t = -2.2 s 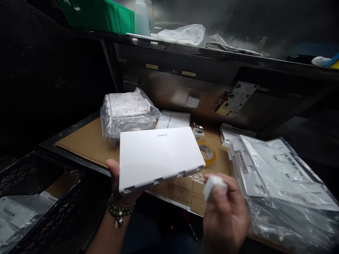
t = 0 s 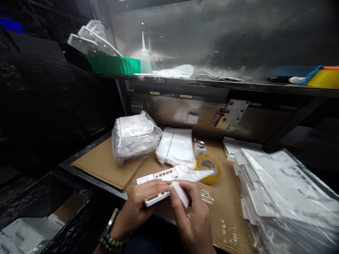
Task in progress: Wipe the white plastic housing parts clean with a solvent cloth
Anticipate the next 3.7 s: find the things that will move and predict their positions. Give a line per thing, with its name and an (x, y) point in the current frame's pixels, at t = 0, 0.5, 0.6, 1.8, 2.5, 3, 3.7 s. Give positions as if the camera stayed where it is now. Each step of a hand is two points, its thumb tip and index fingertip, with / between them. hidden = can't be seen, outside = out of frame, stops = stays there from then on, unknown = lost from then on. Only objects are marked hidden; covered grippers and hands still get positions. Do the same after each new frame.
white plastic housing panel: (175, 181) (173, 179) (173, 179) (147, 179) (152, 196) (165, 189) (158, 184)
small white wiping cloth: (179, 193) (171, 205) (174, 207) (198, 188) (202, 164) (191, 165) (208, 166)
left hand: (163, 197)/(175, 190) (150, 167)/(162, 166) (151, 166)/(163, 166) (118, 166)/(127, 160) (128, 178)/(131, 167) (159, 179)/(154, 160) (154, 170)/(144, 152)
right hand: (173, 193)/(174, 186) (169, 205)/(171, 197) (170, 210)/(169, 201) (204, 190)/(202, 184) (202, 164)/(199, 161) (195, 169)/(194, 163) (206, 163)/(206, 164)

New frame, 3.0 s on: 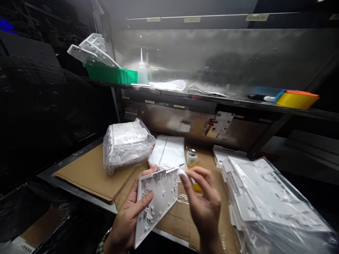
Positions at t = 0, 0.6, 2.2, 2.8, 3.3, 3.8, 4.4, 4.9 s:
white plastic housing panel: (157, 199) (150, 194) hidden hidden (175, 213) (164, 214) (181, 191) hidden
small white wiping cloth: (183, 174) (199, 174) (198, 177) stops
clear plastic sleeve bag: hidden hidden hidden hidden (174, 155) (181, 167) (176, 167) (172, 167)
left hand: (152, 189)/(148, 169) (148, 179)/(138, 161) (171, 163)/(170, 158) (169, 154)/(169, 151) (168, 152)/(168, 149) (177, 178)/(174, 168) (171, 158)/(172, 156) (181, 154)/(185, 150)
right hand: (187, 178)/(185, 172) (198, 172)/(198, 172) unknown

